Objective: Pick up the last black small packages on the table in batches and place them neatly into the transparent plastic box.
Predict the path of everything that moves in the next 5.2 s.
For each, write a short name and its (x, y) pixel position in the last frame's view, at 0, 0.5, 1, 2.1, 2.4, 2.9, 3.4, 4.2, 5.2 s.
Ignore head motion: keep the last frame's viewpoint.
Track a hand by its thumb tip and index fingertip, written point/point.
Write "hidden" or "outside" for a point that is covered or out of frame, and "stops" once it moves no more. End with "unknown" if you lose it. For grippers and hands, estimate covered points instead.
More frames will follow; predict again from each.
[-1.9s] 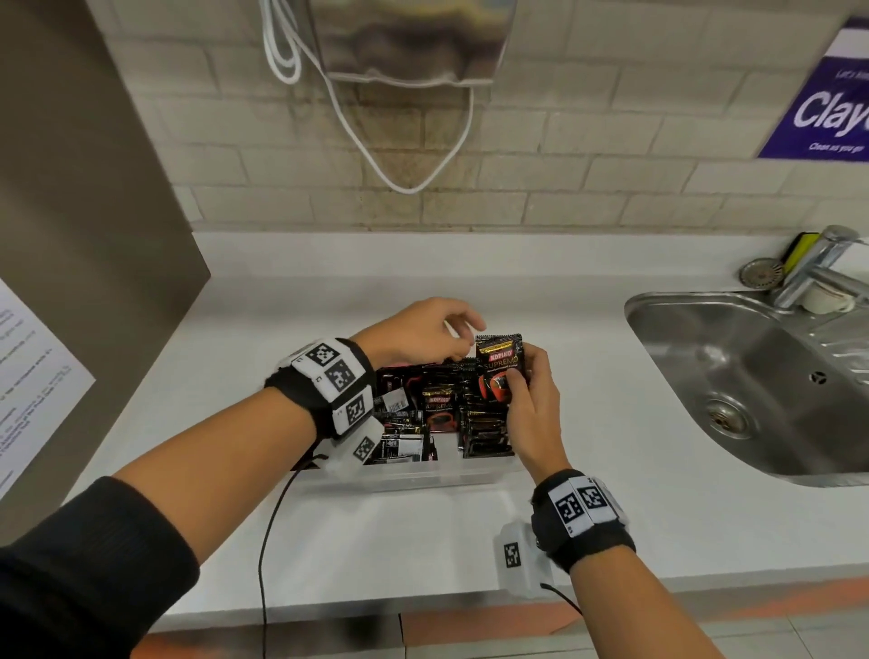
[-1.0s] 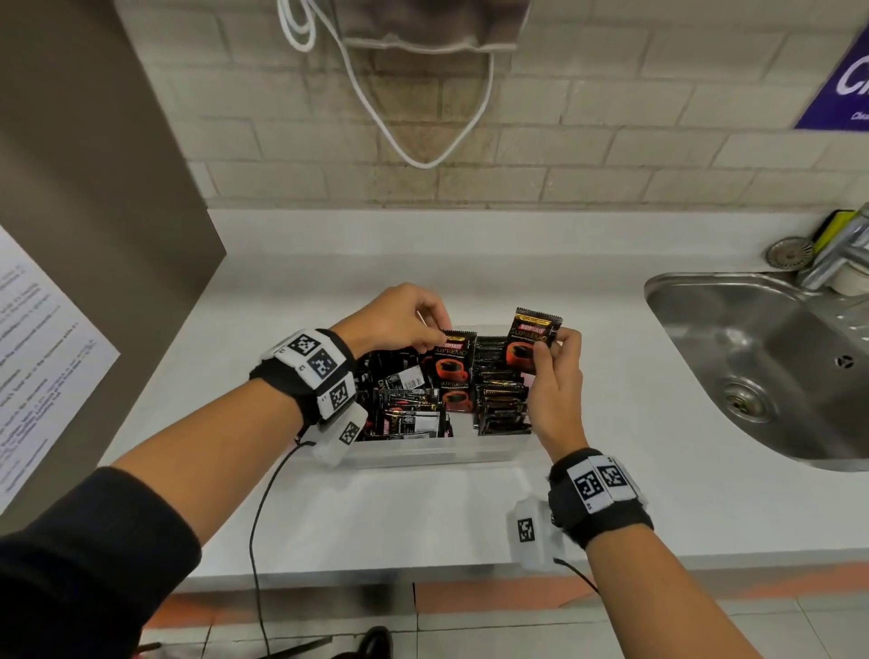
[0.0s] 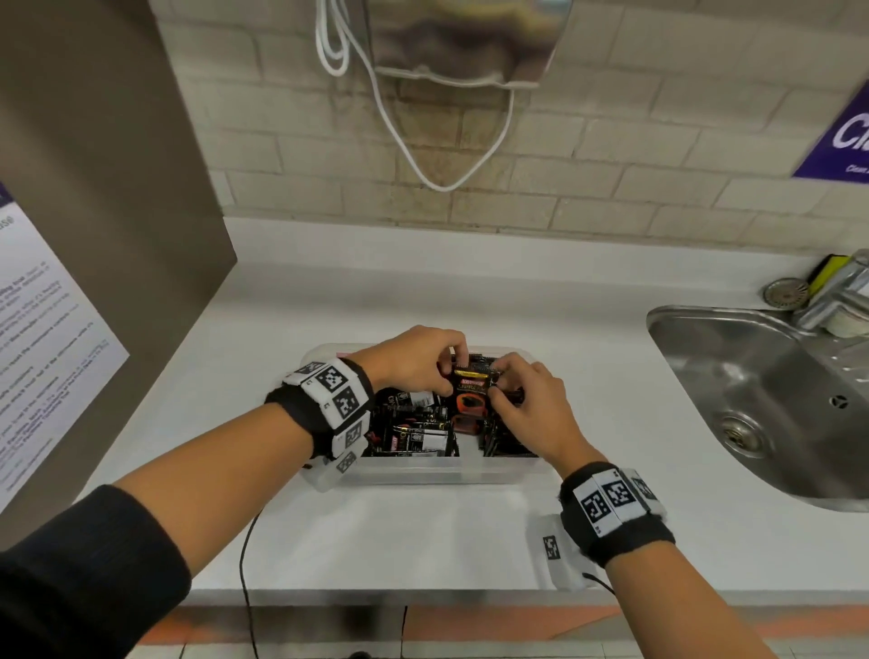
bunch of black sachets: (422, 438) (422, 438) (422, 438) (422, 438) (433, 443) (438, 441) (430, 446) (436, 423) (461, 321)
left hand: (452, 393)/(463, 366) (461, 393)/(462, 388) (459, 397)/(461, 393) (438, 419)/(438, 403) (432, 451)/(433, 401) (429, 454)/(434, 427) (436, 451)/(442, 431) (413, 445)/(436, 436) (461, 317)/(471, 284)
right hand: (490, 391)/(488, 375) (471, 413)/(479, 385) (472, 407)/(475, 390) (455, 414)/(471, 433) (471, 407)/(468, 423) (484, 404)/(468, 407) (487, 405)/(474, 402) (489, 402)/(477, 401) (473, 332)/(474, 314)

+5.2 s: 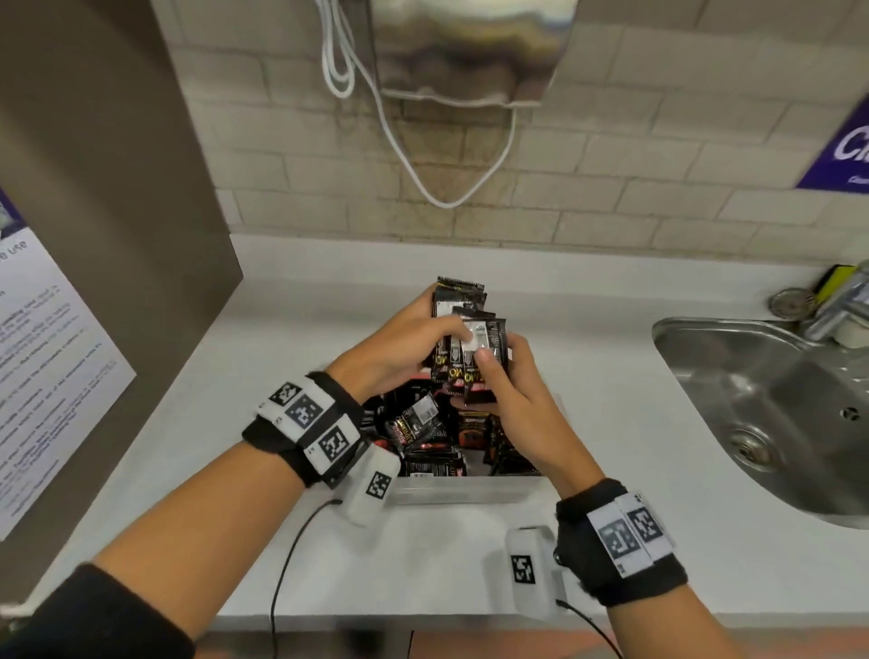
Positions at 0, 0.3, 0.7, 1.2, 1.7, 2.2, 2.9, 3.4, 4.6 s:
bunch of black sachets: (467, 340) (499, 361) (541, 375) (558, 396) (576, 402) (590, 396) (569, 394) (541, 386) (542, 390)
black sachet with red cup print: hidden hidden hidden (522, 378) (519, 380) (499, 368) (473, 422) hidden hidden
left hand: (466, 335)/(476, 302) (495, 341)/(508, 328) (520, 350)/(544, 346) (524, 366)/(536, 382) (512, 382)/(527, 361) (468, 368)/(487, 363) (454, 411)/(466, 400) (451, 403)/(474, 389) (524, 357)/(519, 342)
right hand: (479, 351)/(479, 331) (499, 359)/(501, 340) (549, 375)/(545, 353) (572, 394)/(555, 374) (581, 398)/(567, 378) (598, 396)/(584, 375) (574, 391)/(567, 373) (543, 382)/(539, 367) (549, 384)/(540, 371)

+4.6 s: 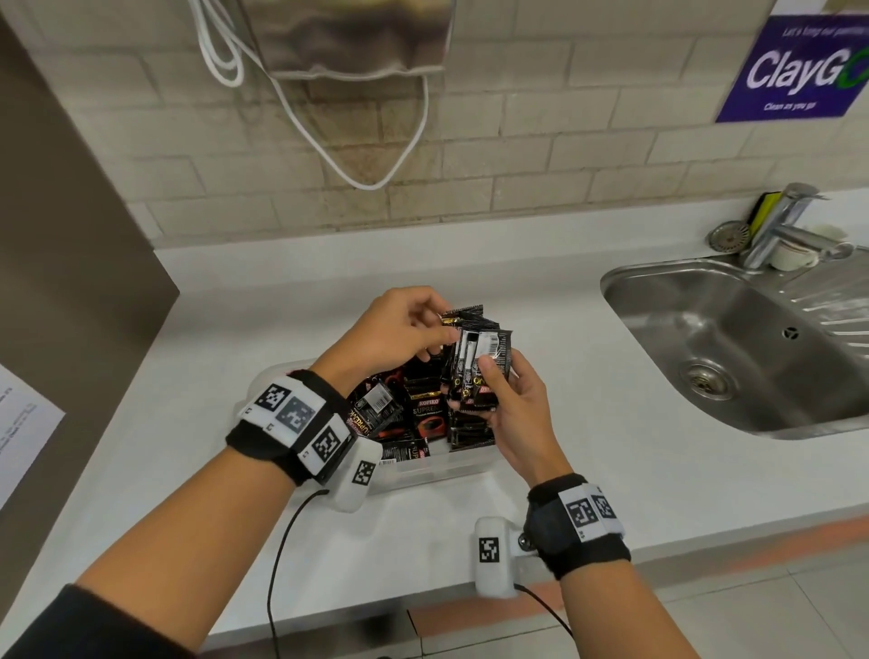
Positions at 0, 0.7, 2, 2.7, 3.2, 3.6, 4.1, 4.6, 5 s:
bunch of black sachets: (479, 360) (501, 353) (487, 360) (507, 368) (509, 370) (503, 374) (500, 371) (483, 353) (501, 355)
black sachet with red cup print: hidden (427, 393) (425, 419) hidden hidden hidden hidden hidden hidden
black sachet with red cup print: hidden hidden hidden (433, 347) (421, 403) (431, 431) stops
left hand: (457, 331)/(451, 316) (416, 380)/(418, 369) (437, 356)/(437, 344) (428, 337)/(424, 332) (411, 396)/(406, 382) (416, 409)/(412, 387) (435, 369)/(415, 353) (451, 322)/(456, 321) (452, 307)/(456, 294)
right hand: (485, 354)/(479, 342) (501, 355)/(502, 347) (491, 359)/(493, 352) (506, 366)/(504, 353) (507, 369)/(511, 360) (499, 373)/(504, 360) (497, 370)/(502, 357) (481, 351)/(492, 334) (500, 351)/(510, 343)

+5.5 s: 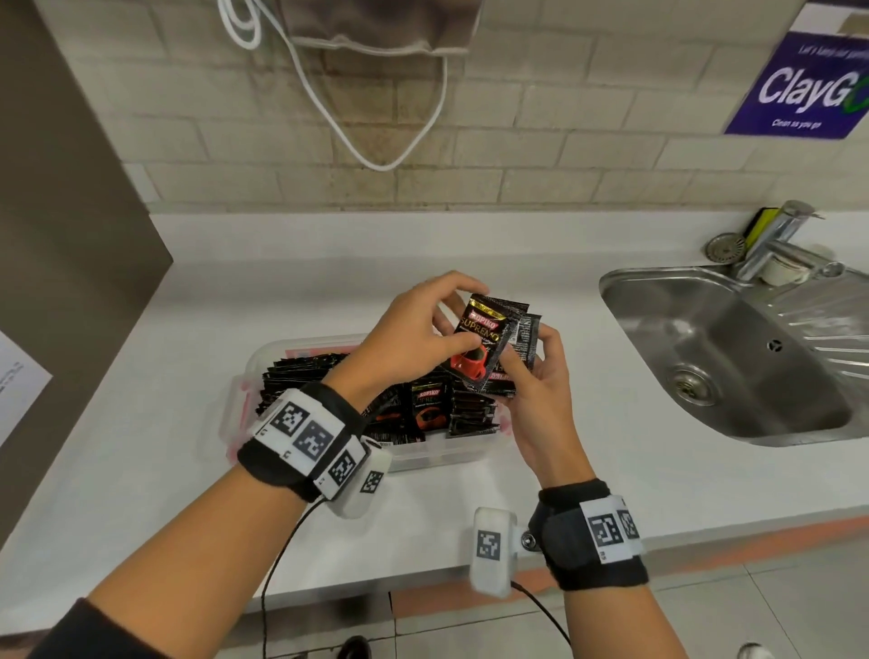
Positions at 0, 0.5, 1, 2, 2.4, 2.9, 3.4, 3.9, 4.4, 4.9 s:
bunch of black sachets: (517, 347) (512, 353) (504, 356) (487, 356) (511, 362) (516, 351) (522, 363) (520, 370) (493, 367) (497, 344)
black sachet with red cup print: (481, 340) (428, 387) (430, 411) (433, 409) (433, 409) (433, 409) hidden hidden hidden hidden
black sachet with red cup print: hidden hidden hidden hidden (486, 337) (479, 347) (445, 360) (430, 412) (436, 418) hidden
left hand: (481, 339)/(488, 286) (432, 390)/(423, 363) (425, 410)/(415, 360) (463, 332)/(466, 319) (466, 338)/(477, 327) (478, 353)/(489, 315) (442, 338)/(454, 313) (432, 393)/(435, 385) (435, 385)/(446, 359) (461, 319)/(469, 343)
right hand: (501, 343)/(511, 325) (509, 347)/(524, 336) (500, 351)/(514, 337) (480, 352)/(486, 331) (507, 355)/(507, 343) (503, 360)/(502, 335) (515, 368)/(522, 343) (513, 373)/(520, 352) (494, 371)/(497, 352) (488, 355)/(494, 337)

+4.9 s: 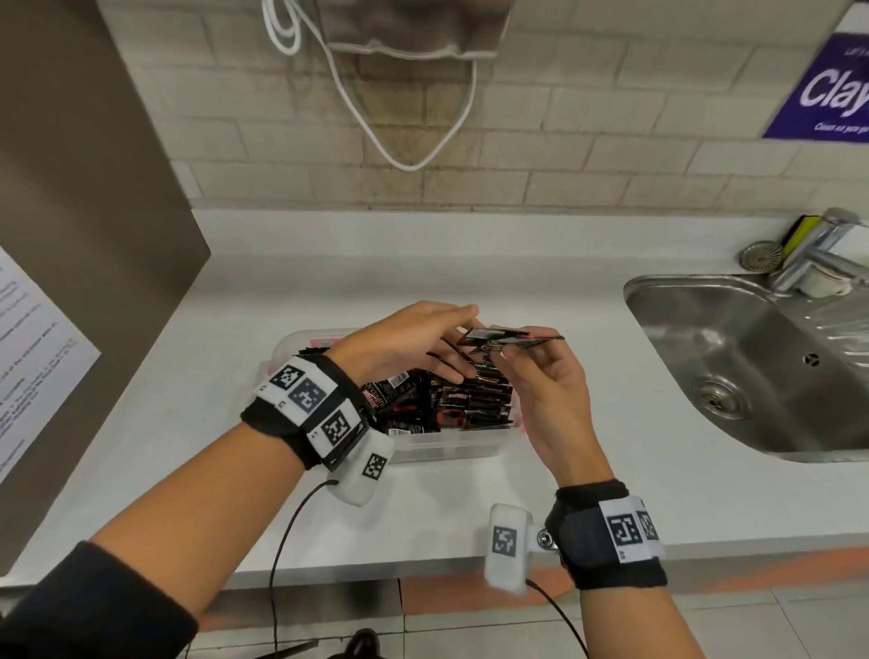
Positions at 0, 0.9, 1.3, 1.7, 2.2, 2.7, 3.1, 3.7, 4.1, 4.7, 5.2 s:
bunch of black sachets: (513, 340) (535, 351) (497, 362) (495, 345) (474, 347) (434, 365) (442, 409) hidden hidden hidden hidden
black sachet with red cup print: (481, 338) (451, 403) (447, 414) (450, 414) hidden hidden hidden hidden hidden hidden hidden
left hand: (478, 314)/(486, 338) (466, 382)/(468, 370) (456, 396)/(447, 380) (477, 386)/(472, 365) (444, 349)/(462, 330) (437, 347)/(448, 322) (442, 399)/(443, 385) (422, 430)/(409, 423) (403, 428)/(408, 415) (429, 437)/(420, 418) (393, 422)/(403, 401)
right hand: (504, 350)/(510, 332) (531, 372)/(529, 341) (507, 384)/(519, 340) (497, 367)/(505, 338) (483, 366)/(486, 353) (503, 386)/(467, 360) (472, 393)/(467, 362) (459, 400)/(455, 392) (455, 395)/(449, 383) stops

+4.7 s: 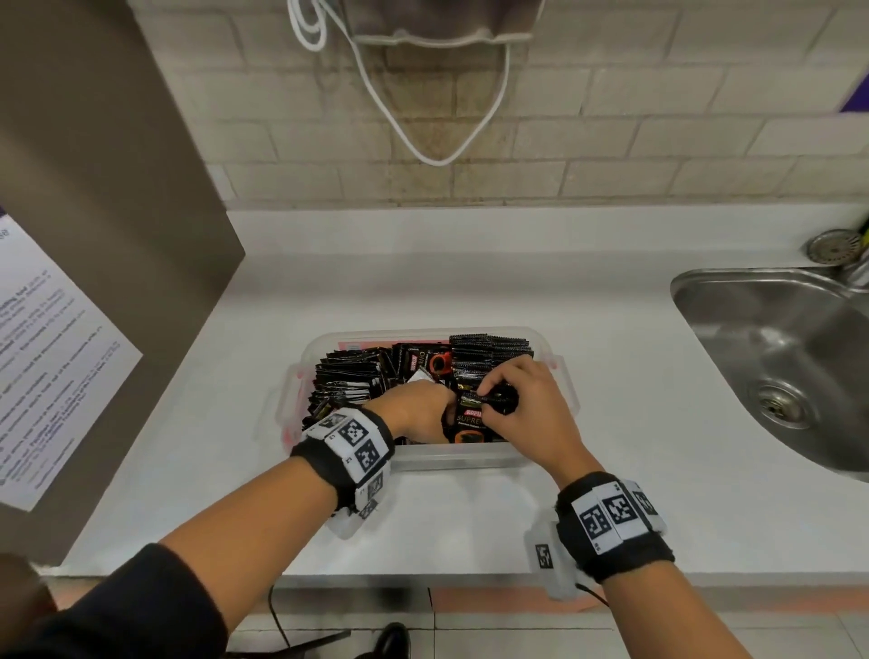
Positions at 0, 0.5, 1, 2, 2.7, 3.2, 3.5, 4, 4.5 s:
left hand: (458, 445)/(450, 425) (421, 429)/(432, 406) (424, 434)/(441, 398) (436, 437)/(447, 410) (460, 441)/(438, 425) (446, 444)/(439, 426) (445, 444)/(442, 423) (442, 442)/(432, 414) (445, 443)/(435, 428)
right hand: (484, 410)/(480, 394) (481, 406)/(480, 391) (481, 411)/(477, 391) (480, 411)/(477, 390) (475, 411)/(464, 390) (480, 413)/(467, 386) (478, 414)/(466, 386) (478, 415)/(467, 388) (470, 421)/(471, 390)

